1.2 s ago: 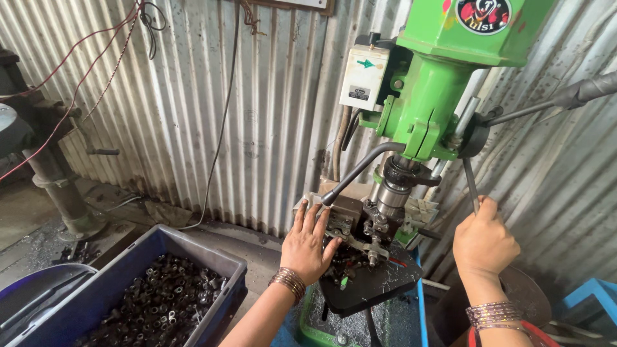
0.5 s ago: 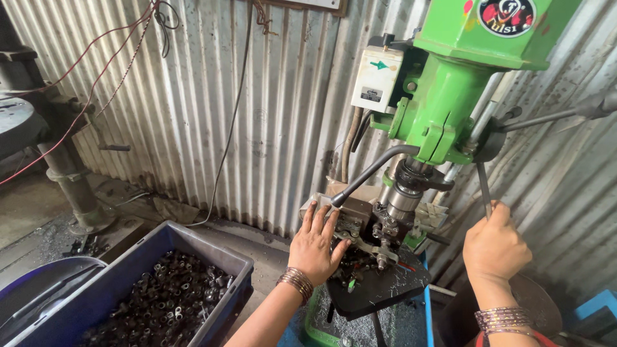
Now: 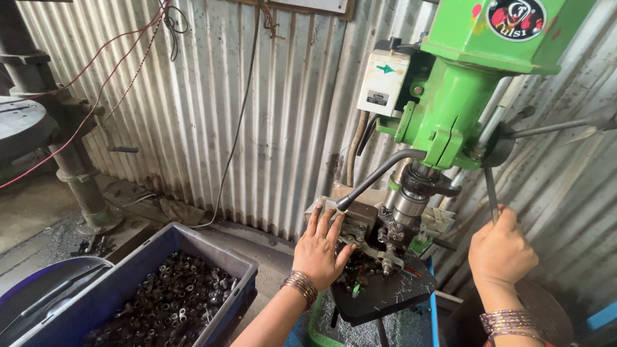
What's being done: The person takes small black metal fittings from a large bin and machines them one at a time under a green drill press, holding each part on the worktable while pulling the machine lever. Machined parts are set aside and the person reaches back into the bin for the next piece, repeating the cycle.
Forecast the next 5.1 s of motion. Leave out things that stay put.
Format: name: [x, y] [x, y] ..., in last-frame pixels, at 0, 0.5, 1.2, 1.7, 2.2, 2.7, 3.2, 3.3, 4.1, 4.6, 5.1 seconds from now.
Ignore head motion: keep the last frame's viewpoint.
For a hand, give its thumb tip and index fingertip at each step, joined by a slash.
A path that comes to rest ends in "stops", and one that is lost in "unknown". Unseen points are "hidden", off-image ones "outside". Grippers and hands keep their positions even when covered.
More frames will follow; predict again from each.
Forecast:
metal fixture clamp lever: [369, 251] [360, 248] [338, 249] [338, 249] [338, 249] [338, 249] [338, 249] [338, 249] [366, 249] stops
small black metal fitting: hidden hidden hidden hidden [376, 254] [377, 250] [392, 246] hidden hidden hidden hidden
left hand: [353, 244]/[337, 212] [352, 251]/[328, 249] [378, 230]/[382, 233] [454, 283]/[456, 282] [393, 290]/[389, 264] [383, 250]/[380, 246] [392, 251]/[396, 249] [400, 262]/[401, 253] [354, 243]/[339, 208] [351, 250]/[336, 211] [349, 251]/[336, 211]
right hand: [495, 218]/[501, 218] [492, 218]/[499, 218] [514, 229]/[516, 234] [515, 230]/[516, 234] [514, 229]/[516, 233] [515, 232]/[514, 233] [514, 230]/[514, 233] [514, 229]/[515, 232] [506, 226]/[511, 232] stops

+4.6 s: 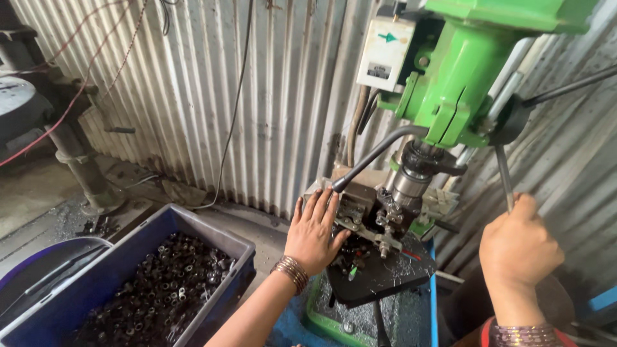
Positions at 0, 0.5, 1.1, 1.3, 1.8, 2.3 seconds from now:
left hand: [347, 232]/[333, 192] [346, 232]/[332, 192] [343, 237]/[325, 194] [342, 236]/[325, 195] [352, 260]/[348, 208] [408, 306]/[416, 244]

